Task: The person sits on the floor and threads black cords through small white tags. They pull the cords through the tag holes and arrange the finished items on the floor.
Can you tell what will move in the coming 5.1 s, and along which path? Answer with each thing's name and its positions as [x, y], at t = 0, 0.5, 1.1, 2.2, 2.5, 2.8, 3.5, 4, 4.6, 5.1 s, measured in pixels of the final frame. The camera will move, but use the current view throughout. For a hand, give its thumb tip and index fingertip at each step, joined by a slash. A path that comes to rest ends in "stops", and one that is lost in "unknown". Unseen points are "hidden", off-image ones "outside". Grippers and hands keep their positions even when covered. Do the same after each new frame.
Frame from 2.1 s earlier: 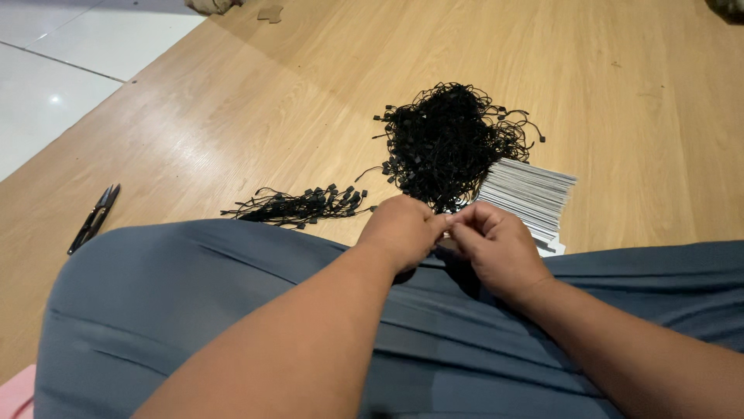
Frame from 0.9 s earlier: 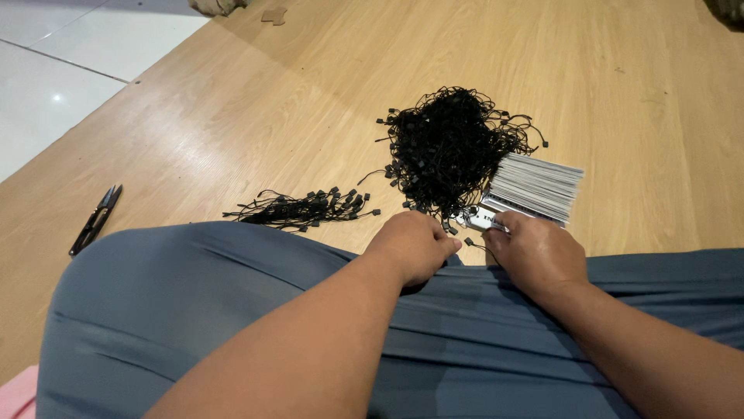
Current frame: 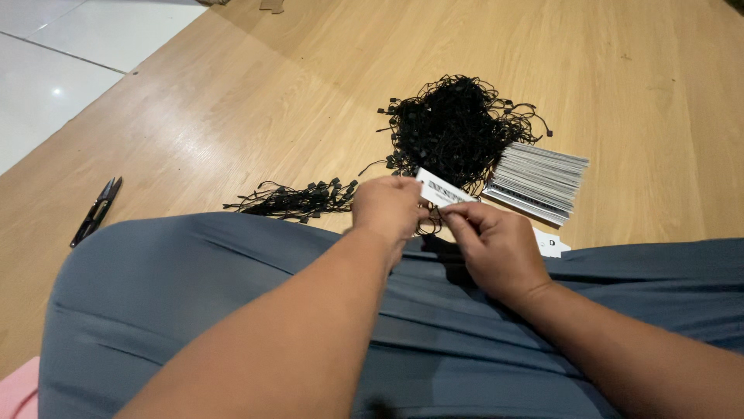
white printed hang tag: [445, 192] [426, 212] [443, 226] [436, 230] [434, 229] [432, 231] [436, 229] [438, 229] [449, 234] [431, 201]
black cord with plastic lock: [434, 216] [464, 201] hidden [456, 198] [440, 220] [440, 220] hidden hidden [444, 208] [469, 192]
left hand: [419, 185]/[419, 184] [419, 185]/[422, 174] [447, 199]/[452, 190] [448, 205]/[459, 190] [444, 204]/[450, 188] [438, 200]/[443, 183] [447, 202]/[445, 188] [443, 203]/[434, 186] [444, 194]/[438, 160] [436, 220]/[428, 212]
right hand: [450, 216]/[440, 208] [467, 201]/[459, 200] [456, 207]/[453, 203] [454, 216]/[456, 217] [451, 214]/[451, 213] [451, 211]/[448, 212] [454, 205]/[449, 193] [448, 208]/[440, 198] [450, 201]/[450, 197] [501, 170]/[497, 173]

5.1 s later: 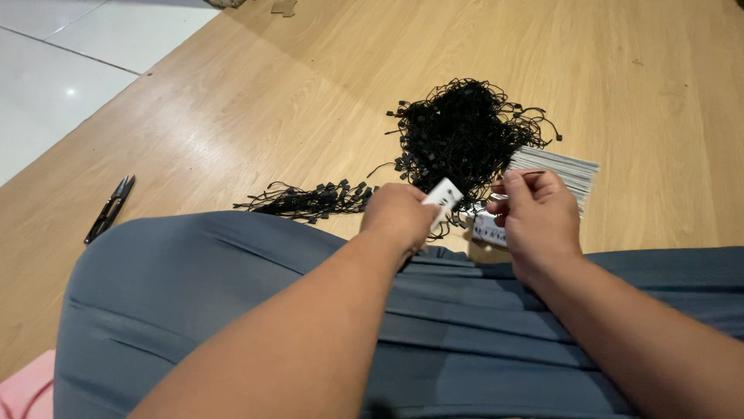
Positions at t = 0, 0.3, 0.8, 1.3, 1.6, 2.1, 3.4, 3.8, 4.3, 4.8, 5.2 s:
white printed hang tag: [438, 204] [383, 178] [421, 160] [453, 181] [447, 196] [444, 214] [442, 205] [442, 193] [448, 208] [440, 208] [440, 209]
black cord with plastic lock: [477, 196] [476, 177] [434, 151] [469, 173] [466, 165] hidden [462, 177] [462, 168] [459, 171] stops
left hand: [443, 223]/[435, 214] [387, 202]/[385, 201] [420, 170]/[424, 168] [446, 184]/[454, 179] [451, 176]/[455, 180] [476, 179]/[471, 199] [463, 185]/[453, 183] [441, 172]/[446, 165] [475, 172]/[463, 183] [447, 177]/[454, 181] [449, 165]/[451, 178]
right hand: [509, 174]/[505, 177] [499, 168]/[500, 171] [478, 215]/[502, 162] [469, 179]/[466, 184] [483, 172]/[475, 178] [474, 178]/[473, 180] [466, 187]/[464, 183] [469, 183]/[466, 180] [465, 179]/[468, 186] [461, 190]/[465, 196] [459, 189]/[459, 192]

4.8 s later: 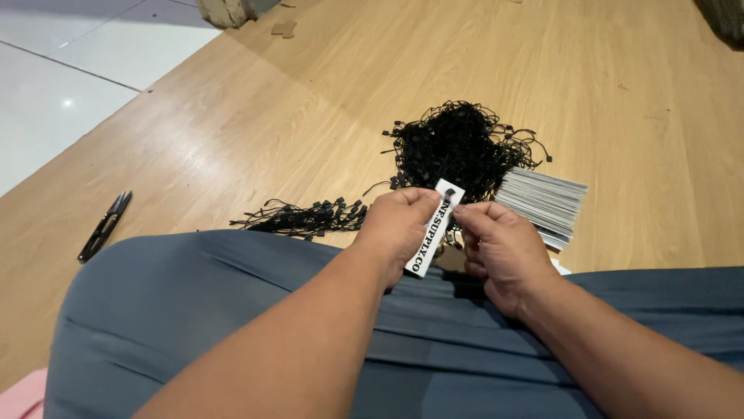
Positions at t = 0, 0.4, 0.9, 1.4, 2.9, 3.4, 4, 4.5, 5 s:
white printed hang tag: [434, 227] [434, 228] [431, 230] [441, 236] [428, 225] [428, 228] [438, 229] [530, 205] [502, 224]
black cord with plastic lock: [450, 194] [449, 193] [449, 199] [460, 199] [439, 197] [445, 197] [442, 195] [550, 177] [511, 197]
left hand: [441, 197]/[447, 200] [442, 185]/[445, 197] [447, 187]/[446, 200] [455, 196]/[456, 214] [436, 190]/[440, 202] [439, 200]/[440, 202] [448, 199]/[437, 199] [432, 202]/[433, 217] [478, 207]/[483, 207]
right hand: [455, 209]/[458, 215] [452, 209]/[453, 212] [445, 210]/[452, 214] [449, 206]/[459, 217] [447, 213]/[446, 214] [441, 212]/[444, 215] [447, 211]/[449, 212] [550, 189]/[558, 198] [512, 209]/[515, 220]

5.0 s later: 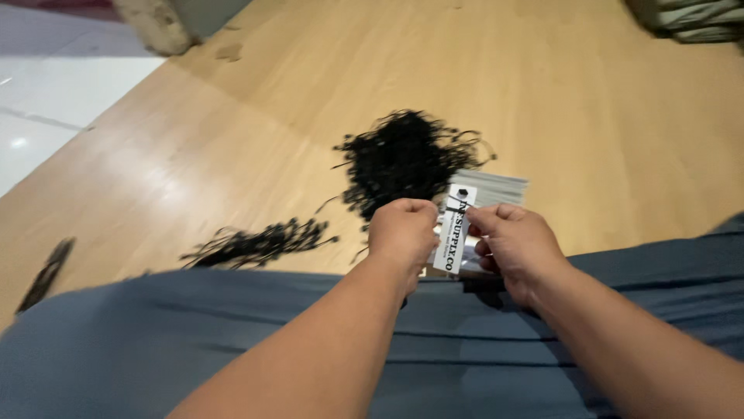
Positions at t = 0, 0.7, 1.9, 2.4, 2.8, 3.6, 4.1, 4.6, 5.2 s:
white printed hang tag: [455, 228] [575, 226] stops
black cord with plastic lock: [460, 200] [573, 204] [566, 207] stops
white printed hang tag: hidden hidden [410, 260] [355, 210] [291, 217] [364, 197] [433, 257] stops
left hand: [430, 213]/[437, 212] [551, 202]/[558, 206] [371, 207]/[400, 244] [347, 231]/[346, 216] [308, 231]/[297, 229] [370, 212]/[369, 208] [423, 267]/[426, 263] [423, 267]/[425, 266] [427, 270]/[418, 274]
right hand: [465, 211]/[471, 222] [585, 210]/[587, 220] [411, 253]/[402, 244] [389, 261]/[381, 252] [357, 236]/[347, 221] [403, 250]/[404, 260] [426, 226]/[422, 221] [419, 236]/[419, 251] [444, 212]/[440, 216]

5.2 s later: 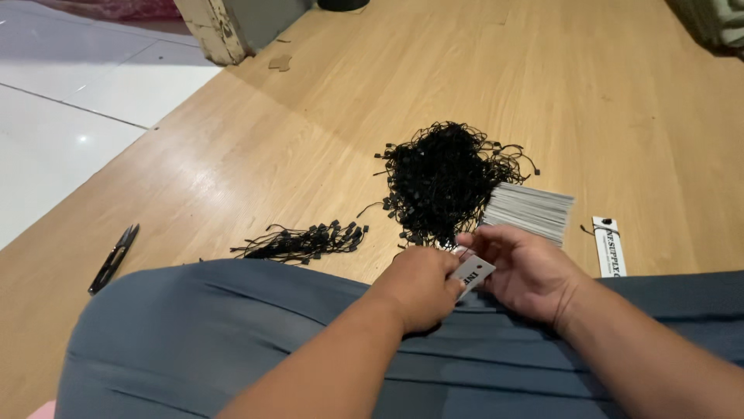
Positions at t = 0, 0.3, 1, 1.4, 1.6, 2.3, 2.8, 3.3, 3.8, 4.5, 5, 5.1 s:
white printed hang tag: [468, 275] [442, 279] [427, 256] [441, 235] [445, 236] [415, 280] [412, 293] [418, 290] [415, 237] [425, 254] [418, 247] [421, 237]
black cord with plastic lock: [470, 250] [474, 242] [459, 242] [461, 258] [462, 264] [464, 276] [448, 278] [440, 276] [449, 229] [431, 219] [428, 232] [430, 240]
left hand: [458, 283]/[447, 286] [437, 284]/[429, 287] [425, 246]/[423, 245] [432, 250]/[440, 240] [434, 247]/[443, 245] [452, 235]/[443, 250] [444, 220]/[446, 223] [459, 221]/[459, 219] [427, 218]/[426, 220] [443, 221]/[443, 235] [422, 234]/[430, 238] [420, 241]/[431, 240]
right hand: [476, 227]/[472, 231] [497, 215]/[495, 224] [461, 230]/[465, 233] [457, 240]/[453, 244] [454, 238]/[450, 247] [443, 244]/[442, 235] [436, 248]/[441, 256] [446, 220]/[450, 254] [493, 225]/[496, 245] [453, 233]/[458, 196] [444, 247]/[437, 241] [443, 253]/[438, 248]

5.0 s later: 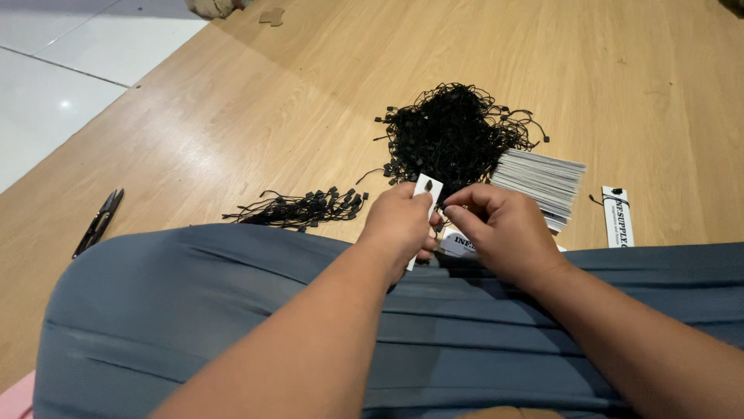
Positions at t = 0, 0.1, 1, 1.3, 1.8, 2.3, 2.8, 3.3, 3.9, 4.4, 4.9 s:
white printed hang tag: [423, 212] [427, 201] [447, 204] [448, 205] [439, 229] [431, 216] [447, 220] [442, 225] [437, 223] [443, 211] [449, 225]
black cord with plastic lock: [435, 196] [437, 204] [453, 196] [458, 197] [464, 188] [443, 187] [460, 186] [470, 187] [449, 191] [463, 179] [468, 191]
left hand: [428, 198]/[436, 202] [426, 205]/[437, 204] [433, 210]/[443, 192] [444, 196]/[451, 193] [462, 194]/[453, 208] [442, 190]/[435, 196] [457, 185]/[452, 196] [470, 191]/[455, 206] [454, 201]/[443, 210] [445, 179]/[452, 198] [467, 202]/[454, 214]
right hand: [451, 211]/[444, 204] [450, 218]/[445, 213] [456, 199]/[462, 204] [457, 199]/[462, 202] [461, 197]/[459, 193] [453, 204]/[455, 203] [464, 195]/[467, 197] [465, 196]/[466, 198] [456, 205]/[458, 205] [464, 195]/[469, 196] [456, 201]/[459, 198]

